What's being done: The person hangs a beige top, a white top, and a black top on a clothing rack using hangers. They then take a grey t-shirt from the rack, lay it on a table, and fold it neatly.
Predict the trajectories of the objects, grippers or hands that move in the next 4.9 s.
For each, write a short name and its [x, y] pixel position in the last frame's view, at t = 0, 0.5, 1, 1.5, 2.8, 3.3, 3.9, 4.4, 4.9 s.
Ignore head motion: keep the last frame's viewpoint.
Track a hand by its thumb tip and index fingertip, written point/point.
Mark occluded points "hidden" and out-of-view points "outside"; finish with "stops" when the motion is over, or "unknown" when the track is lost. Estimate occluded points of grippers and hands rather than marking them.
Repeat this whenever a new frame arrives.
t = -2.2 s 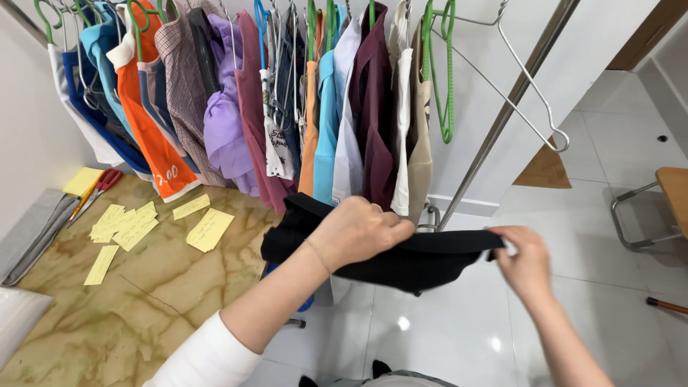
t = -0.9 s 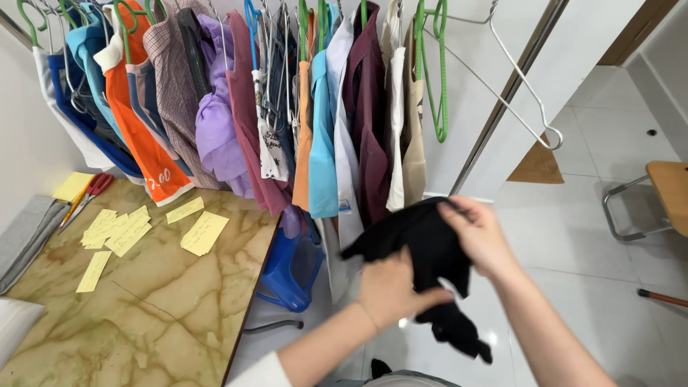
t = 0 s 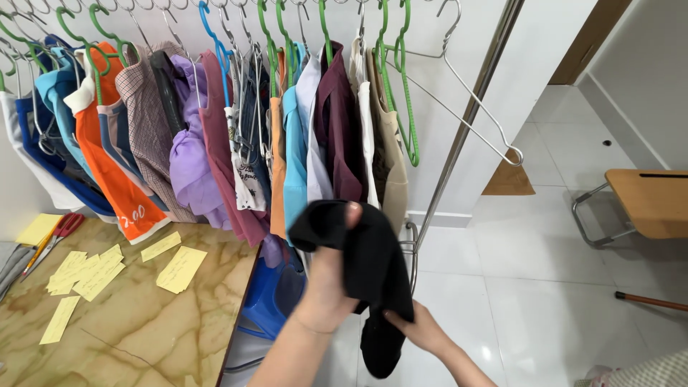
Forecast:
black top with grey print: [374, 269] [423, 327] [392, 314] [394, 279] [426, 326] [403, 314] [424, 271] [456, 276] [442, 310]
left hand: [349, 213]/[363, 216] [381, 299]/[346, 241] [350, 271]/[356, 274] [351, 272]/[355, 281] [433, 297]/[419, 298] [406, 266]/[389, 276] [357, 275]/[353, 266] [405, 295]/[401, 289] [440, 273]/[436, 272]
right hand: [387, 313]/[389, 308] [401, 282]/[391, 282] [426, 309]/[414, 270] [421, 241]/[420, 256] [422, 239]/[433, 266] [441, 293]/[448, 294] [491, 232]/[486, 230] [497, 201]/[488, 197] [444, 234]/[440, 225]

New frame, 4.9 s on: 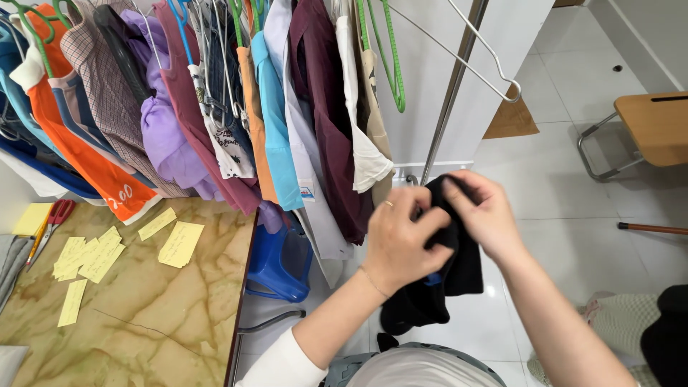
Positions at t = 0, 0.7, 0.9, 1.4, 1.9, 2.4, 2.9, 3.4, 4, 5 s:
black top with grey print: [446, 263] [376, 264] [364, 274] [372, 249] [358, 249] [308, 268] [347, 260] [340, 251] [302, 261] [321, 250]
green plastic hanger: [392, 52] [392, 52] [392, 52] [392, 52] [392, 52] [394, 14] [401, 31] [371, 22] [372, 30] [387, 63]
left hand: [443, 227]/[438, 226] [390, 202]/[383, 233] [372, 203]/[368, 232] [307, 210]/[326, 226] [297, 201]/[309, 191] [298, 183]/[306, 182] [326, 199]/[339, 190] [290, 228]/[304, 230] [268, 233]/[282, 235] [285, 227]/[299, 227]
right hand: [446, 185]/[441, 176] [397, 241]/[397, 225] [374, 255]/[373, 236] [434, 192]/[433, 184] [412, 100]/[415, 81] [406, 44]/[400, 37] [427, 82]/[407, 49] [383, 90]/[377, 59] [385, 82]/[378, 44] [386, 104]/[392, 76]

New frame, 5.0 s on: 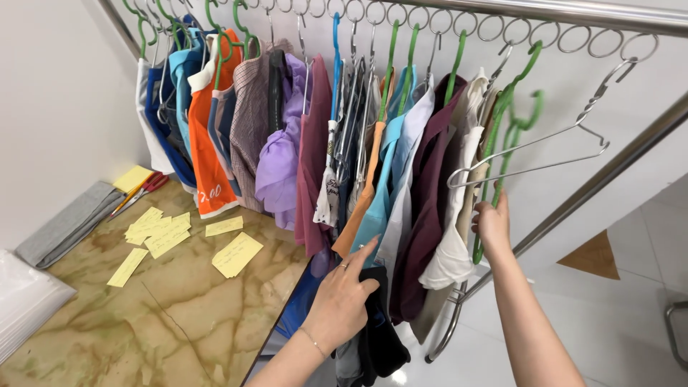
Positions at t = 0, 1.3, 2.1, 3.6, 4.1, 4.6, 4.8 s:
black top with grey print: [376, 333] [349, 346] [372, 370] outside [503, 381] [519, 137] [523, 136]
green plastic hanger: [501, 172] outside outside outside [510, 338] [547, 160] [543, 143]
left hand: [348, 292]/[363, 299] [343, 308]/[346, 302] [359, 320]/[341, 311] [479, 308]/[478, 289] [571, 255]/[539, 212] [541, 209]/[529, 166] [534, 195]/[523, 157]
right hand: [482, 206]/[496, 181] outside outside unknown

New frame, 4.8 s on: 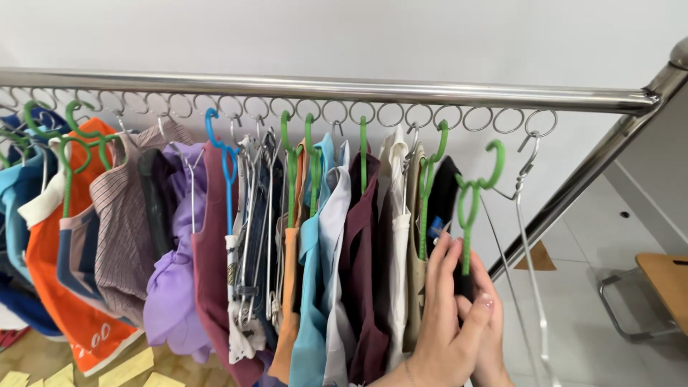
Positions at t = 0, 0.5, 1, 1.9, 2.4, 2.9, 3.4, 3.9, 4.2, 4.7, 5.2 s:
black top with grey print: [451, 220] [446, 243] [450, 317] outside stops
green plastic hanger: [471, 210] [456, 194] [446, 190] stops
left hand: [483, 297]/[458, 243] [465, 299]/[434, 262] [407, 379]/[417, 364] outside outside outside outside outside outside outside outside
right hand: [456, 292]/[466, 247] [439, 258]/[450, 227] outside/[427, 380] outside outside outside outside outside outside outside outside

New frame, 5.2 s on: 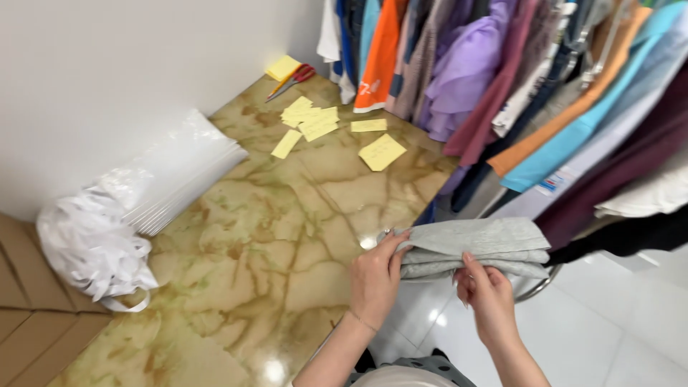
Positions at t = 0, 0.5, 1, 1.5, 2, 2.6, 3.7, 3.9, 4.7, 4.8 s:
grey t-shirt: [471, 247] [529, 295] [632, 279] [637, 266] [662, 269] [533, 273] [521, 273] [536, 278] [564, 293] [566, 295]
left hand: [403, 248]/[412, 236] [533, 260]/[534, 257] [557, 267]/[527, 260] [443, 224]/[466, 209] [519, 250]/[522, 204] [542, 256]/[534, 228] [495, 244]/[444, 194] [524, 338]/[497, 281] [607, 238]/[614, 258] [611, 233]/[617, 248]
right hand: [468, 256]/[469, 275] [550, 281]/[552, 266] outside outside outside [546, 347]/[555, 318] [550, 232]/[543, 240] [583, 213]/[580, 228] [625, 267]/[611, 255] [590, 293]/[595, 263]

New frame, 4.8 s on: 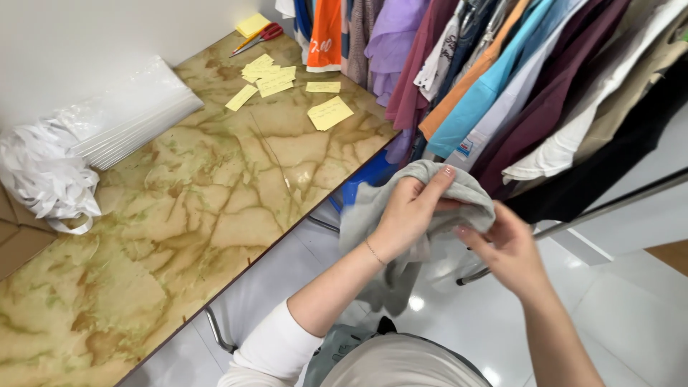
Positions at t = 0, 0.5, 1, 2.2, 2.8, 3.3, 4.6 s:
silver wire hanger: outside outside outside outside [613, 294] [519, 252] [523, 184]
grey t-shirt: [425, 226] [455, 260] [506, 280] [485, 195] [454, 224] [408, 163] [439, 220]
left hand: [456, 165]/[468, 183] [493, 220]/[475, 197] [540, 209]/[530, 228] [493, 113]/[548, 110] [445, 155]/[481, 140] [468, 172]/[486, 169] [408, 150]/[369, 135]
right hand: [456, 232]/[465, 205] [487, 211]/[476, 216] [558, 232]/[555, 214] outside outside/[629, 347] [530, 303]/[516, 274] [616, 280]/[621, 271]

